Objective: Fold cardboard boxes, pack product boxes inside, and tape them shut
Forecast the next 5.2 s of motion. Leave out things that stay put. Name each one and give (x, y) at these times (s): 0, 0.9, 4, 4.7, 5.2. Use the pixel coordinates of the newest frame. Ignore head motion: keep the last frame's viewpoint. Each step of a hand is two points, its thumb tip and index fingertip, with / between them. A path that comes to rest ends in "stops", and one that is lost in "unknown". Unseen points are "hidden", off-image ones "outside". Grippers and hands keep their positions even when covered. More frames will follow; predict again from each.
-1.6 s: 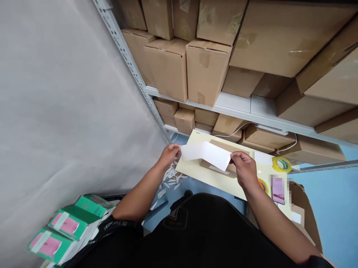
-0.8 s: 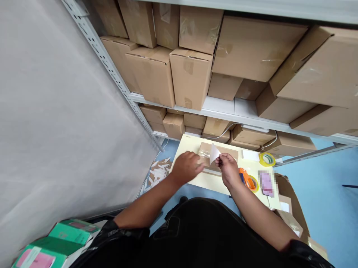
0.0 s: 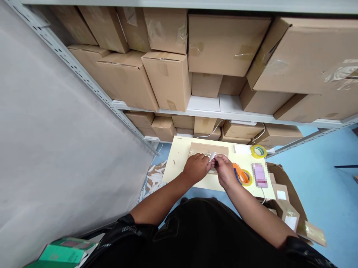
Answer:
white shipping label: (212, 156) (210, 151) (328, 181) hidden hidden
small taped brown cardboard box: (209, 156) (209, 156) outside (346, 213) (346, 213)
left hand: (210, 162)/(206, 164) (200, 150)/(199, 155) (329, 164)/(320, 158) (281, 169)/(276, 168) (223, 182)/(221, 182)
right hand: (214, 155)/(215, 158) (221, 154)/(221, 159) outside/(352, 211) unknown

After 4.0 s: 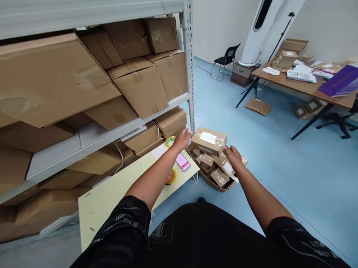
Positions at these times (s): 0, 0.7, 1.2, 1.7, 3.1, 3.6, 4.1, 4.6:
small taped brown cardboard box: (209, 141) (219, 171) stops
left hand: (191, 132)/(189, 130) (160, 166)/(162, 165) (111, 231)/(119, 226) outside unknown

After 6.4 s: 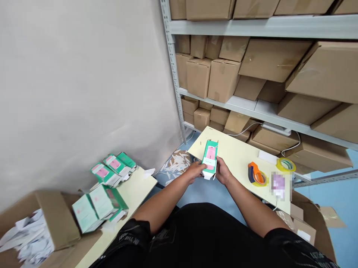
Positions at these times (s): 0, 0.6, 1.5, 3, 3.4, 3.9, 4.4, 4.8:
green and pink product box: (210, 159) (226, 143) (233, 143) (233, 143) (230, 144) (229, 139) (227, 135) (226, 135)
left hand: (208, 167)/(208, 164) (222, 145)/(221, 146) (225, 148)/(227, 143) (227, 147)/(227, 144) (225, 139)/(226, 144) (226, 133)/(227, 136) (223, 132)/(223, 132) (222, 137)/(225, 137)
right hand: (216, 156)/(209, 158) (231, 144)/(226, 143) (230, 149)/(235, 146) (229, 149)/(231, 148) (234, 143)/(231, 147) (231, 143)/(229, 146) (227, 137)/(229, 137) (228, 135)/(229, 137)

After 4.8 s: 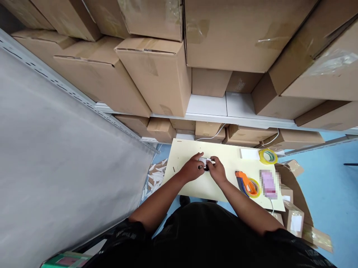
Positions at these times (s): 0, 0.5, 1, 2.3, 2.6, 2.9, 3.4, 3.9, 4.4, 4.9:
green and pink product box: (204, 163) (202, 163) (203, 165) (205, 165) (205, 164) (205, 161) (201, 176) stops
white cylindrical bottle: hidden (203, 162) (203, 162) (203, 161) (203, 159) (196, 158) (200, 168) (210, 184) (232, 199) (245, 196)
left hand: (201, 170)/(205, 168) (201, 168)/(202, 154) (200, 165)/(199, 159) (205, 167)/(201, 160) (205, 164)/(200, 155) (191, 156)/(191, 143) (184, 151)/(190, 141) (208, 182)/(212, 168) (249, 215)/(234, 184) (262, 204)/(240, 181)
right hand: (207, 161)/(209, 159) (206, 168)/(208, 165) (208, 169)/(206, 163) (206, 170)/(206, 160) (206, 168)/(205, 158) (207, 167)/(207, 158) (219, 173)/(200, 172) (215, 206)/(208, 186) (233, 223)/(230, 197) (254, 222)/(245, 200)

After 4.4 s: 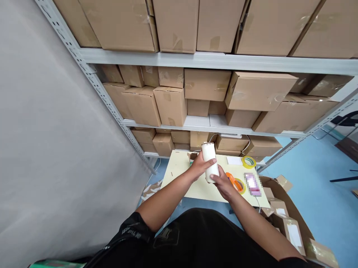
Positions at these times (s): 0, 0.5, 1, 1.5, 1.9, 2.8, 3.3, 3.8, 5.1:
white cylindrical bottle: (210, 162) (219, 160) (217, 158) (208, 154) (197, 151) (202, 147) (200, 147) (205, 144) (202, 149)
left hand: (216, 159)/(211, 153) (223, 155)/(216, 153) (219, 151)/(213, 149) (207, 145)/(206, 144) (199, 146)/(196, 142) (203, 137)/(202, 141) (196, 137)/(202, 142) (204, 143)/(200, 139) (203, 140)/(202, 140)
right hand: (211, 175)/(211, 166) (224, 173)/(221, 168) (226, 166)/(221, 166) (213, 159)/(208, 159) (205, 155)/(203, 157) (207, 150)/(205, 155) (205, 145)/(199, 150) (205, 151)/(205, 150) (200, 159)/(202, 154)

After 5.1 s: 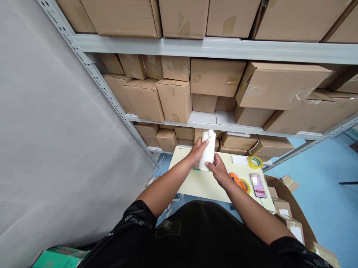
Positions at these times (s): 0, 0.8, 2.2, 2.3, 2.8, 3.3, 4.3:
green and pink product box: (196, 167) (196, 167) (199, 162) stops
white cylindrical bottle: (208, 150) (208, 150) (203, 150) (203, 151) (203, 156) stops
left hand: (210, 141)/(208, 140) (213, 149)/(210, 141) (196, 166)/(199, 151) (196, 165)/(199, 151) (197, 164)/(198, 151) (198, 162)/(200, 153) (196, 164)/(198, 160)
right hand: (205, 162)/(208, 155) (206, 158)/(207, 149) (199, 154)/(205, 150) (199, 155)/(204, 149) (201, 162)/(205, 156) stops

